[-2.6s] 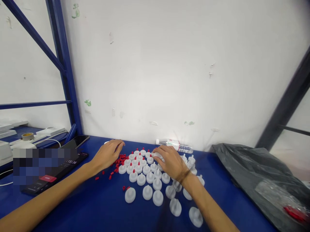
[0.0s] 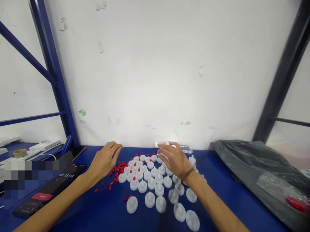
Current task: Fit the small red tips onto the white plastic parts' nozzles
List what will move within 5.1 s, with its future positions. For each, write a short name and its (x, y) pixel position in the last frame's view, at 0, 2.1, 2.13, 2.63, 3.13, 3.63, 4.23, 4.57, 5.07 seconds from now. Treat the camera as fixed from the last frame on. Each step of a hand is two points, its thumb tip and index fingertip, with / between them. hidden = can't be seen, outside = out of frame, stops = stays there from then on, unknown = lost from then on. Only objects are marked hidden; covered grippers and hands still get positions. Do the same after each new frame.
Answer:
white plastic nozzle cap: hidden hidden hidden hidden (142, 169) (137, 165) (162, 152) (153, 159) hidden
right hand: (159, 154)/(157, 154) (150, 169)/(148, 164) (149, 170)/(147, 165) (149, 165)/(147, 157) (140, 173)/(139, 168) (139, 168)/(136, 166) (159, 152)/(158, 151) (152, 155)/(153, 155) (148, 151)/(150, 154)

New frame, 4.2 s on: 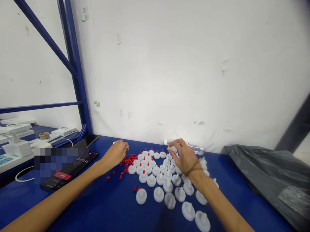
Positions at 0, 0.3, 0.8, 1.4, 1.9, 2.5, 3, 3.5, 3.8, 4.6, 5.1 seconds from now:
white plastic nozzle cap: (173, 150) (163, 155) hidden hidden hidden hidden hidden hidden hidden hidden hidden
white plastic nozzle cap: hidden hidden hidden hidden (164, 145) (155, 148) (145, 151) (174, 130) (171, 141) (163, 155) hidden
left hand: (128, 145)/(128, 151) (129, 147)/(129, 148) (124, 150)/(125, 152) (124, 152)/(123, 154) (134, 158)/(129, 161) (143, 153)/(142, 156) (141, 150)/(140, 152) (131, 139)/(126, 152) (129, 143)/(131, 148) (129, 150)/(128, 144) (128, 153)/(129, 154)
right hand: (170, 149)/(169, 148) (162, 151)/(162, 151) (158, 147)/(159, 150) (161, 146)/(161, 146) (166, 144)/(159, 144) (145, 155)/(133, 137) (140, 157)/(139, 144) (171, 133)/(168, 127) (165, 141)/(166, 141) (164, 149)/(162, 149) (157, 152)/(156, 156)

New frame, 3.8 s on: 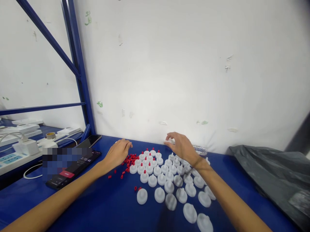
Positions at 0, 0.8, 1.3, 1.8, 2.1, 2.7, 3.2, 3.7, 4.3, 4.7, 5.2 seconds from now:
white plastic nozzle cap: (172, 141) (165, 155) hidden hidden hidden hidden hidden hidden hidden hidden hidden
white plastic nozzle cap: hidden hidden hidden (161, 145) (149, 152) (168, 137) (161, 151) (160, 154) hidden hidden hidden
left hand: (130, 143)/(132, 148) (131, 150)/(129, 143) (130, 153)/(130, 153) (134, 145)/(134, 148) (144, 154)/(142, 154) (125, 135)/(122, 145) (129, 146)/(126, 153) (132, 145)/(129, 153) (128, 151)/(130, 151) (131, 150)/(130, 154) (131, 144)/(130, 152)
right hand: (166, 141)/(167, 141) (165, 149)/(164, 149) (158, 152)/(157, 156) (160, 146)/(157, 143) (147, 156)/(142, 142) (166, 138)/(163, 134) (158, 148)/(159, 148) (160, 150)/(159, 152) (156, 149)/(154, 151) (155, 153)/(150, 153) (156, 150)/(153, 151)

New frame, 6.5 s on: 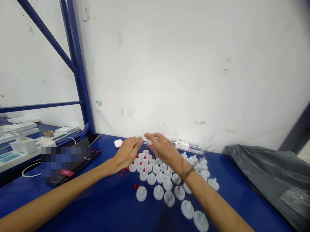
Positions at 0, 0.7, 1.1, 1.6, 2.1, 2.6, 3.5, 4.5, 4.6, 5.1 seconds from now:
white plastic nozzle cap: (146, 140) (158, 142) (152, 150) hidden hidden hidden hidden hidden hidden hidden
white plastic nozzle cap: hidden hidden hidden hidden (144, 149) (147, 142) (137, 138) (155, 144) (155, 146) (158, 151)
left hand: (141, 139)/(136, 148) (132, 143)/(135, 142) (135, 148)/(138, 148) (135, 150)/(139, 152) (137, 151)/(141, 153) (136, 142)/(139, 141) (136, 140)/(130, 144) (136, 147)/(139, 148) (136, 148)/(138, 148) (137, 150)/(139, 154)
right hand: (151, 144)/(147, 134) (157, 141)/(157, 141) (152, 151)/(152, 149) (145, 147)/(146, 152) (144, 148)/(142, 151) (146, 145)/(143, 143) (139, 141)/(135, 136) (154, 145)/(153, 144) stops

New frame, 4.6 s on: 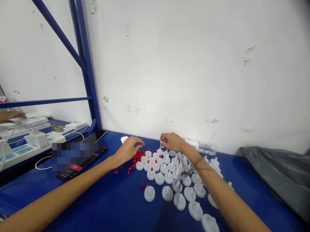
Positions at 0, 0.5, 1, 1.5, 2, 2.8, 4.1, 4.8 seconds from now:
white plastic nozzle cap: hidden hidden (156, 153) (151, 141) (147, 138) hidden (157, 154) hidden
left hand: (143, 145)/(145, 146) (145, 148)/(147, 151) (143, 144)/(146, 148) (148, 144)/(146, 147) (145, 136)/(140, 147) (144, 137)/(139, 147) (143, 147)/(145, 148) (145, 144)/(145, 149)
right hand: (162, 144)/(161, 142) (162, 143)/(163, 143) (156, 152)/(156, 151) (148, 146)/(146, 139) (147, 143)/(144, 137) (152, 137)/(148, 132) (158, 152)/(157, 151) (159, 156)/(160, 152)

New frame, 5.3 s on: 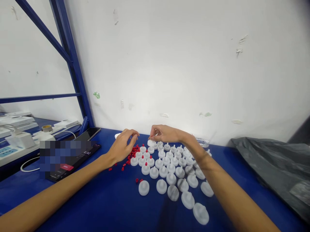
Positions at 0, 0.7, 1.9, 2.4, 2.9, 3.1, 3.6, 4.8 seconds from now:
white plastic nozzle cap: (151, 142) (146, 145) (155, 150) hidden hidden hidden hidden hidden
white plastic nozzle cap: hidden hidden (150, 150) (150, 150) (150, 150) (151, 151) (149, 142) (144, 139)
left hand: (137, 136)/(139, 137) (141, 143)/(141, 145) (136, 141)/(137, 142) (137, 143)/(137, 147) (137, 141)/(138, 145) (137, 140)/(138, 141) (137, 136)/(139, 133) (142, 137)/(133, 147)
right hand: (152, 140)/(151, 138) (142, 144)/(139, 138) (155, 149)/(155, 147) (156, 154)/(154, 149) (157, 156)/(153, 152) (155, 156)/(149, 153) (152, 141)/(152, 140) (144, 146)/(145, 143)

